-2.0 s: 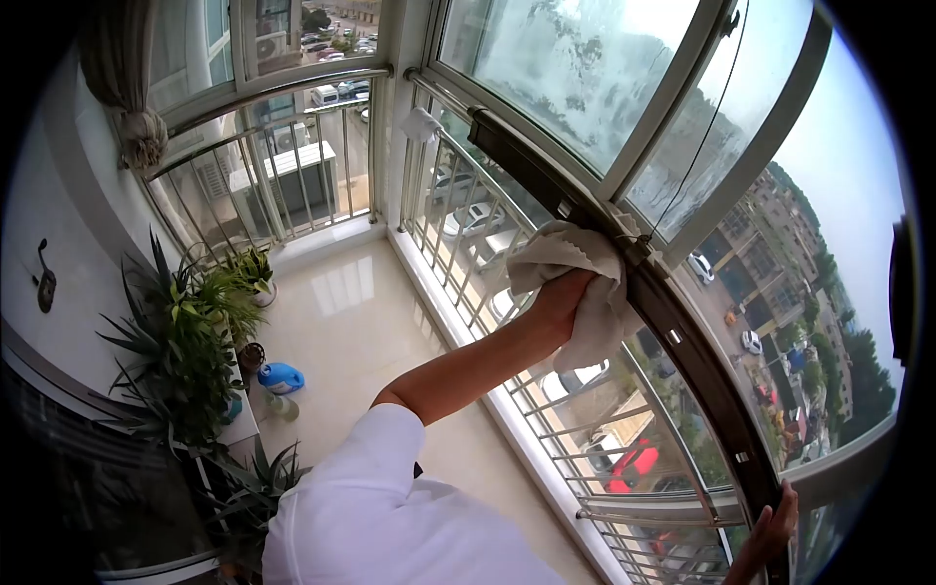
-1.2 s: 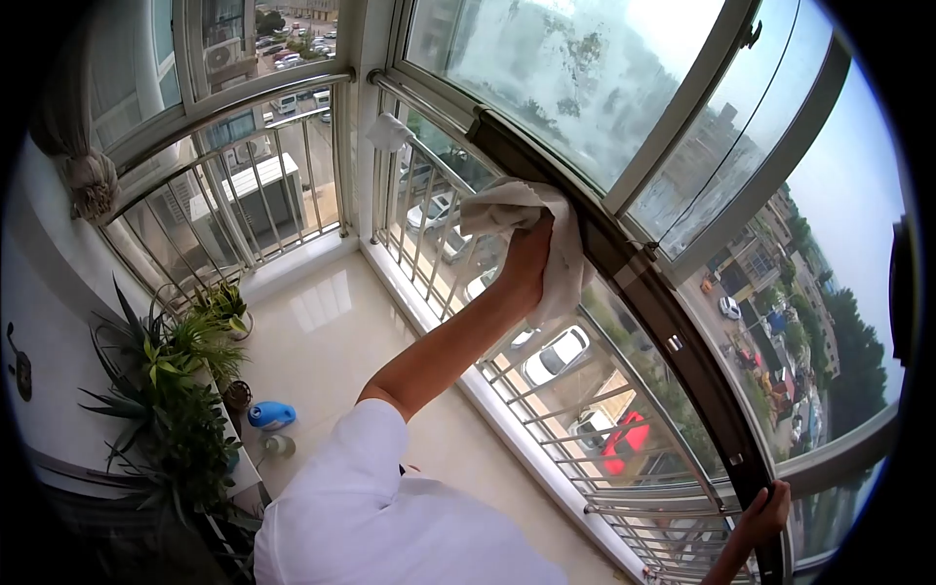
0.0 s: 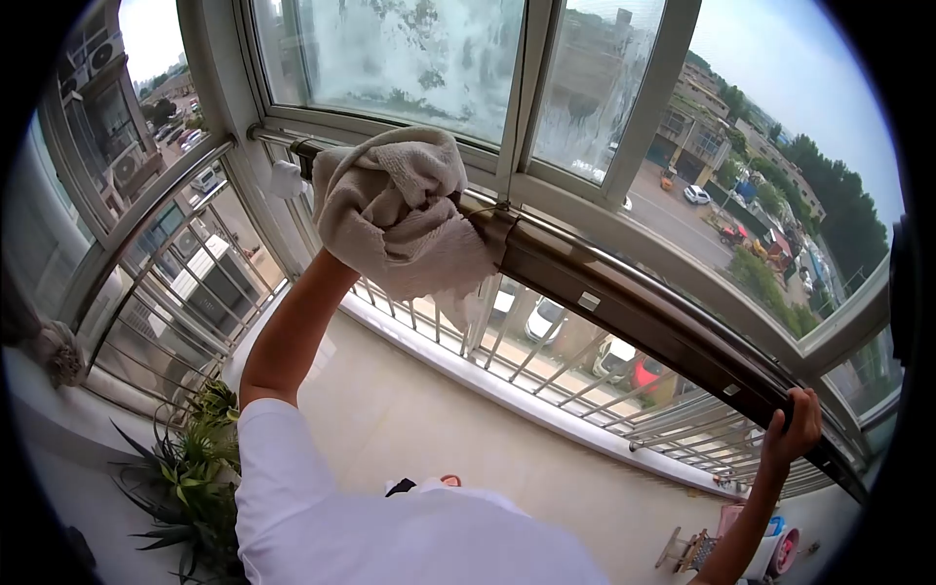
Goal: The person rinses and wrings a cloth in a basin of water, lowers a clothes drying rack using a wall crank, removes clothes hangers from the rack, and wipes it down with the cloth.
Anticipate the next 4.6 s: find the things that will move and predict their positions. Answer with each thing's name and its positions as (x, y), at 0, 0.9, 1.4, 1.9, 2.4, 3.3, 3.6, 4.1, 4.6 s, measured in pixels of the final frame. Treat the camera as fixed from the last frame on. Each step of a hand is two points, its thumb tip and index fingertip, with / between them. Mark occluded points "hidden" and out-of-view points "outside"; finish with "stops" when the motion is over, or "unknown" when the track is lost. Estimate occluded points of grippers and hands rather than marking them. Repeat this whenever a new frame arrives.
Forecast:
light grey cloth: (398, 216) (477, 340) (668, 374) (684, 341) (623, 352) (808, 468) (815, 485) (846, 496) (845, 492)
dark brown drying rack rail: (651, 325) (665, 330) (767, 396) (720, 352) (739, 395) (809, 445) (816, 470) (833, 469) (852, 478)
left hand: (429, 211)/(426, 171) (523, 298)/(523, 257) (704, 343)/(700, 312) (646, 310)/(655, 268) (601, 248)/(573, 263) (781, 429)/(809, 388) (799, 468)/(807, 440) (824, 484)/(839, 451) unknown
right hand: (780, 408)/(794, 398) (766, 387)/(785, 378) (762, 404)/(787, 375) (709, 350)/(735, 308) (652, 342)/(676, 335) (811, 461)/(844, 440) (826, 473)/(843, 467) unknown

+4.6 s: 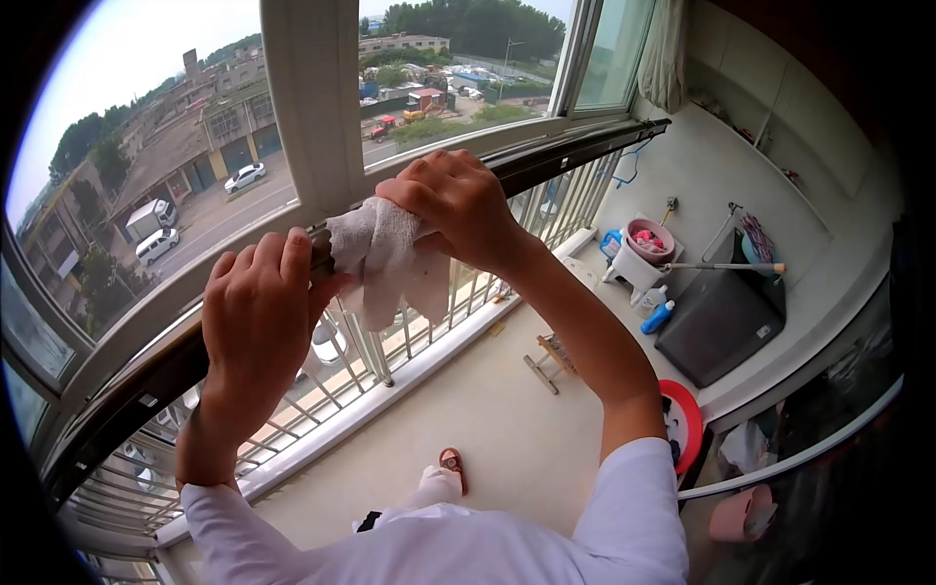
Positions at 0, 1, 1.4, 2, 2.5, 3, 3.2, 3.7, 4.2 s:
light grey cloth: (385, 256) (628, 152) (662, 142) (676, 175) (670, 167) (663, 188) (673, 176) (685, 171) (680, 169)
dark brown drying rack rail: (319, 252) (597, 153) (644, 154) (654, 168) (654, 166) (646, 163) (661, 165) (673, 165) (669, 166)
left hand: (338, 275)/(299, 243) (602, 157)/(586, 139) (622, 166)/(618, 145) (654, 174)/(642, 154) (653, 172)/(647, 154) (655, 164)/(648, 149) (664, 169)/(655, 153) (658, 176)/(642, 163) (658, 178)/(641, 164)
right hand: (405, 227)/(389, 191) (631, 144)/(632, 128) (669, 143)/(672, 131) (685, 159)/(684, 159) (669, 149)/(668, 153) (656, 166)/(659, 165) (678, 160)/(680, 159) (694, 156)/(692, 158) (685, 155)/(685, 156)

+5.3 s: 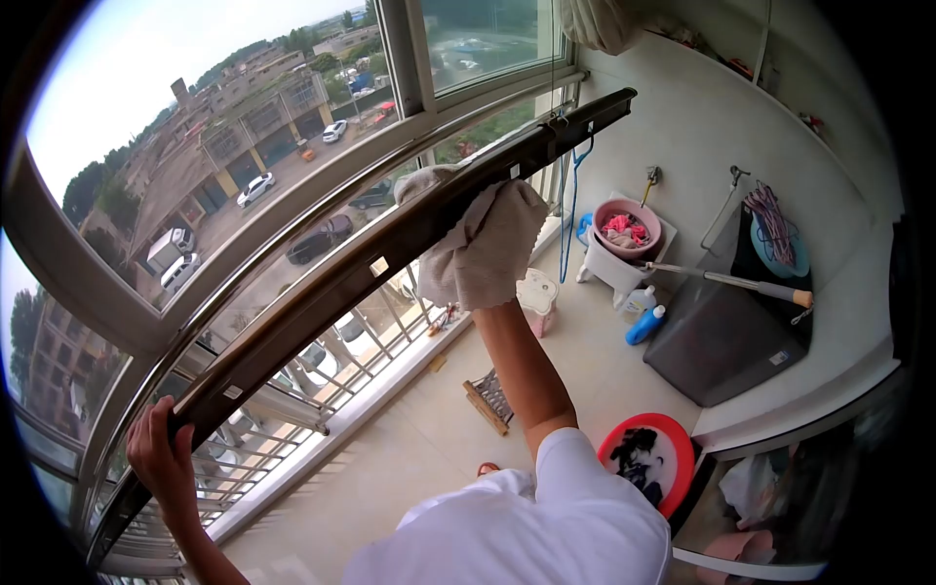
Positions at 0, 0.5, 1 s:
light grey cloth: (480, 241) (520, 207) (398, 292)
dark brown drying rack rail: (325, 295) (146, 458) (128, 474)
left hand: (187, 419)/(166, 401) (188, 426)/(163, 422) (195, 421)/(173, 420)
right hand: (480, 206)/(489, 205) (484, 158)/(481, 154) (363, 249)/(380, 263)

